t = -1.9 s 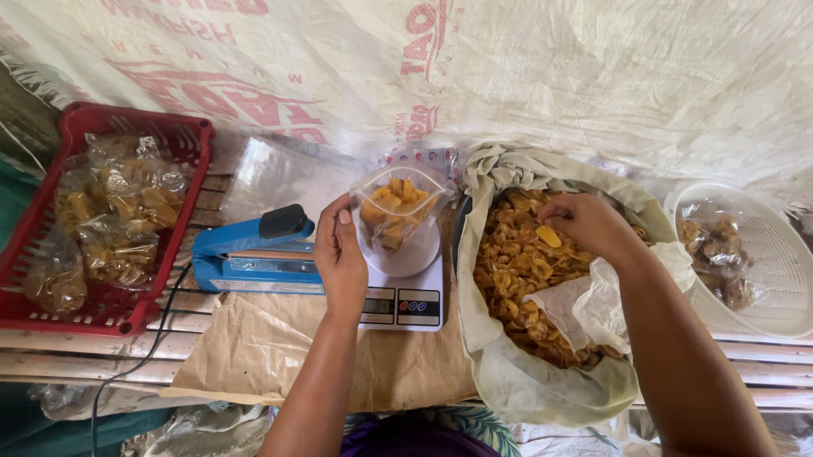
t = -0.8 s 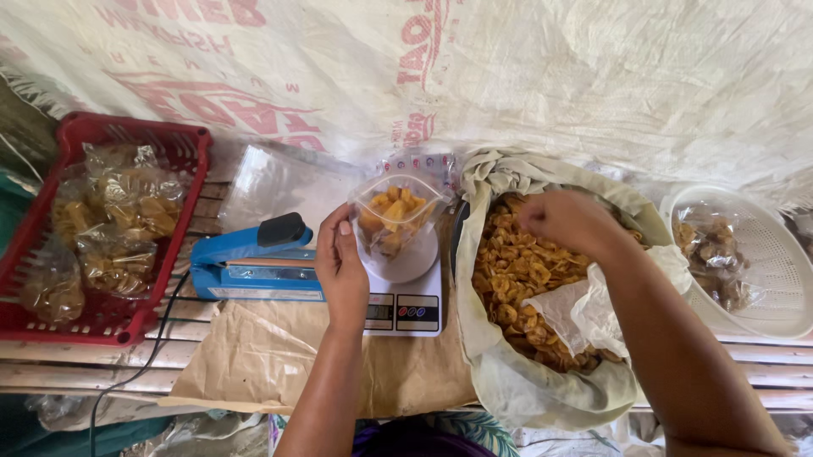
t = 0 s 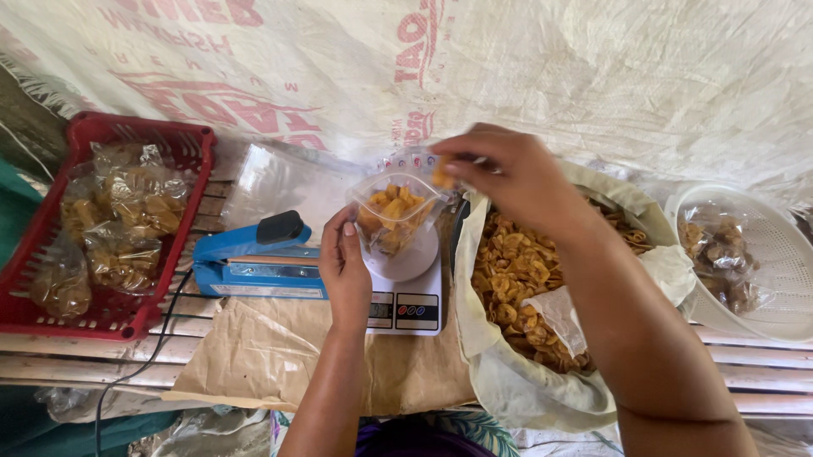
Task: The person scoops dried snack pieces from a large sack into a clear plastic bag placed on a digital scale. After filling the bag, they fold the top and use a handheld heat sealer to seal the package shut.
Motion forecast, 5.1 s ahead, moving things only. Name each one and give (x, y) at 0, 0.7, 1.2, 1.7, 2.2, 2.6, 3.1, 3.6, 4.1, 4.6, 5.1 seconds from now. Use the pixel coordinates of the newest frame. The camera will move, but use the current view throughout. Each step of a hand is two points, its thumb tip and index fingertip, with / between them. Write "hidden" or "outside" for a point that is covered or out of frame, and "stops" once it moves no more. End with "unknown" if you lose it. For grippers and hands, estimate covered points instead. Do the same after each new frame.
orange-brown banana chip: hidden hidden hidden hidden hidden hidden (453, 160) (395, 205) (395, 205) (395, 205) hidden
yellow banana chip: hidden hidden hidden hidden hidden hidden hidden hidden hidden (416, 183) (400, 203)
right hand: (446, 170)/(430, 149) (512, 242)/(517, 241) (442, 167)/(440, 158) (503, 235)/(499, 232) (519, 239)/(514, 235) (491, 241)/(491, 239) (455, 153)/(450, 147) (517, 190)/(512, 186) (528, 231)/(530, 231) (414, 168)/(410, 156) (516, 212)/(510, 209)

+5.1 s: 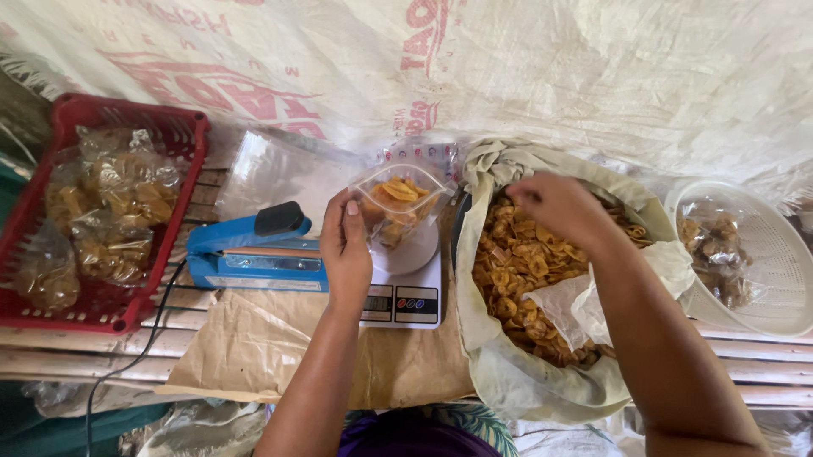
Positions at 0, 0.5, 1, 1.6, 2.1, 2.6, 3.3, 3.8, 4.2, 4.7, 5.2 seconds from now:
clear zip bag of banana chips: (399, 207) (398, 207) (398, 208) (396, 202) (410, 187) (438, 164) (415, 164) (410, 154) (413, 167) (404, 174) (402, 205)
left hand: (351, 207)/(356, 193) (352, 208)/(356, 194) (361, 200)/(359, 175) (355, 189)/(355, 173) (382, 252)/(384, 242) (397, 227)/(400, 232) (372, 213)/(385, 216) (387, 222)/(384, 225) (359, 209)/(377, 211) (371, 215)/(375, 204) (396, 248)/(354, 220)
right hand: (516, 202)/(510, 199) (529, 246)/(523, 238) (411, 226)/(410, 169) (418, 215)/(409, 173) (428, 165)/(433, 156) (467, 118)/(467, 100) (439, 135)/(440, 122) (443, 113)/(441, 104) (427, 137)/(432, 127) (419, 151)/(420, 143) (415, 196)/(409, 184)

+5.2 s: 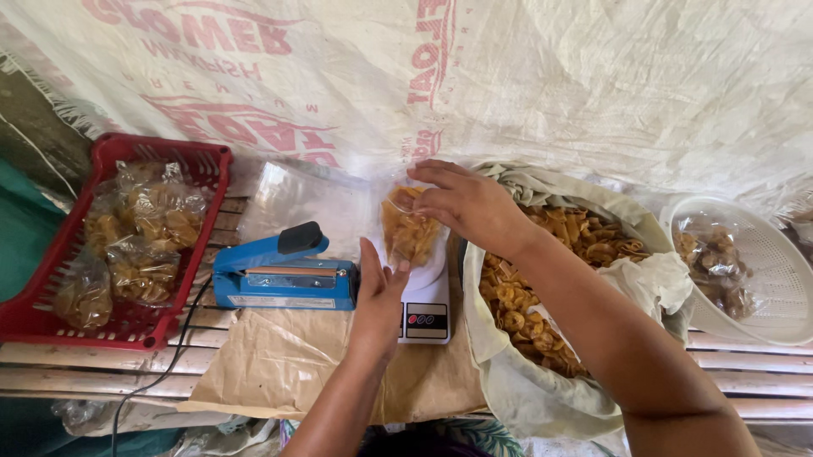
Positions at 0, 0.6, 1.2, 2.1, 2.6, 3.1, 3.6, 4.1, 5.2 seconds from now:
left hand: (405, 265)/(365, 240) (409, 224)/(392, 158) (403, 223)/(417, 185) (423, 224)/(414, 204) (417, 217)/(410, 209) (423, 215)/(417, 209) (420, 206)/(414, 202) (425, 203)/(419, 200) (418, 201)/(414, 195)
right hand: (424, 216)/(419, 205) (488, 203)/(483, 180) (456, 223)/(448, 187) (440, 220)/(436, 210) (437, 210)/(437, 205) (444, 203)/(445, 175) (441, 203)/(439, 196) (438, 201)/(435, 198) (437, 202)/(432, 192)

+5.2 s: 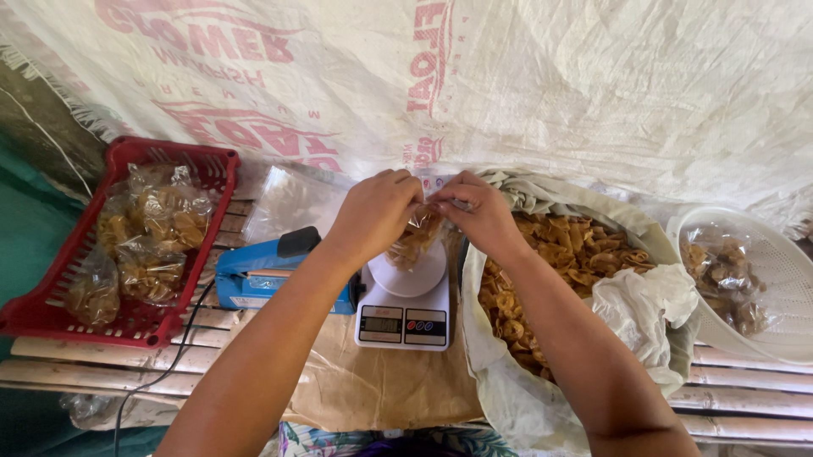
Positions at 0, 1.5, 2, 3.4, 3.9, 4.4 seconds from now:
left hand: (418, 208)/(414, 202) (410, 215)/(414, 204) (413, 210)/(407, 206) (394, 200)/(402, 184) (388, 211)/(401, 182) (395, 209)/(404, 197)
right hand: (438, 209)/(433, 199) (436, 206)/(431, 198) (436, 205)/(434, 198) (419, 202)/(415, 194) (427, 200)/(421, 190) (437, 198)/(435, 193)

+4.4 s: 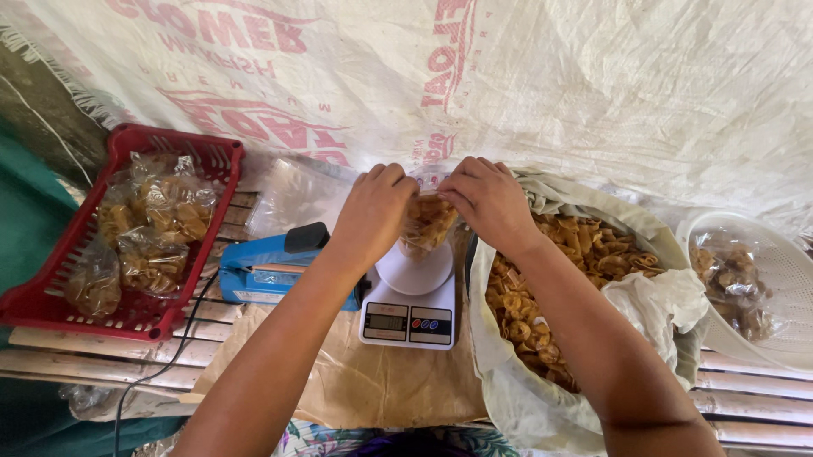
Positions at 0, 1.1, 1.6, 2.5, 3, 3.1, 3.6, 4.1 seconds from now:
clear zip bag of banana chips: (427, 220) (440, 222) (446, 236) (433, 255) (428, 251) (427, 252) (390, 358) (309, 354)
left hand: (404, 206)/(414, 194) (436, 200)/(439, 193) (417, 191)/(399, 189) (427, 201)/(421, 205) (393, 189)/(412, 191) (419, 222)/(416, 196) (397, 362)/(393, 319) (304, 343)/(295, 316)
right hand: (447, 195)/(445, 190) (457, 197)/(447, 184) (483, 190)/(473, 184) (470, 208)/(469, 208) (485, 190)/(472, 195) (487, 193)/(471, 199) (425, 268)/(409, 285) (364, 263)/(360, 241)

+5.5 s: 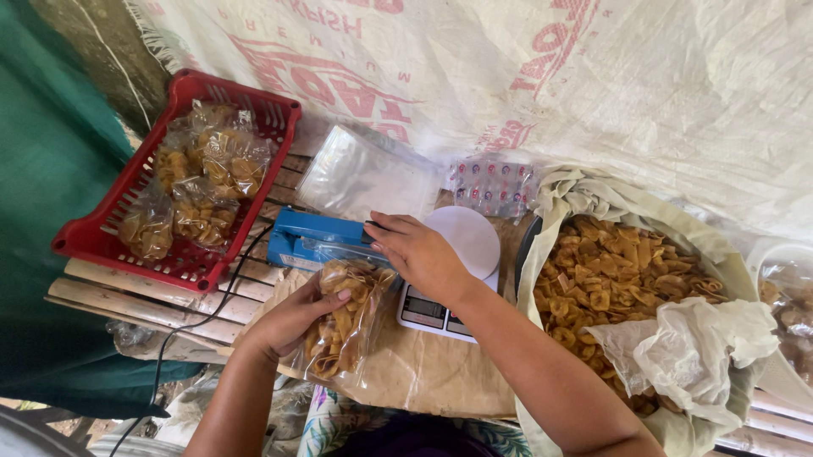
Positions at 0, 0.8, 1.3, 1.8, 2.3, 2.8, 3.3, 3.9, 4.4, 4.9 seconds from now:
clear zip bag of banana chips: (344, 317) (342, 315) (342, 315) (339, 318) (360, 324) (325, 316) (350, 314) (338, 315) (336, 311) (329, 313)
blue heat sealer: (332, 244) (331, 243) (332, 241) (329, 243) (336, 243) (335, 247) (329, 241) (312, 232) (310, 229) (307, 227)
left hand: (345, 293)/(346, 272) (342, 293)/(346, 274) (343, 292)/(345, 276) (340, 292)/(343, 274) (356, 319)/(347, 279) (293, 318)/(310, 303) (316, 313)/(343, 294) (297, 309)/(340, 282) (289, 310)/(338, 282) (283, 309)/(336, 279)
right hand: (378, 250)/(367, 226) (378, 248)/(368, 226) (379, 249)/(370, 227) (376, 248)/(366, 226) (353, 219)/(347, 196) (417, 276)/(415, 258) (407, 274)/(408, 258) (395, 271)/(389, 253) (389, 269)/(386, 251) (384, 270)/(382, 250)

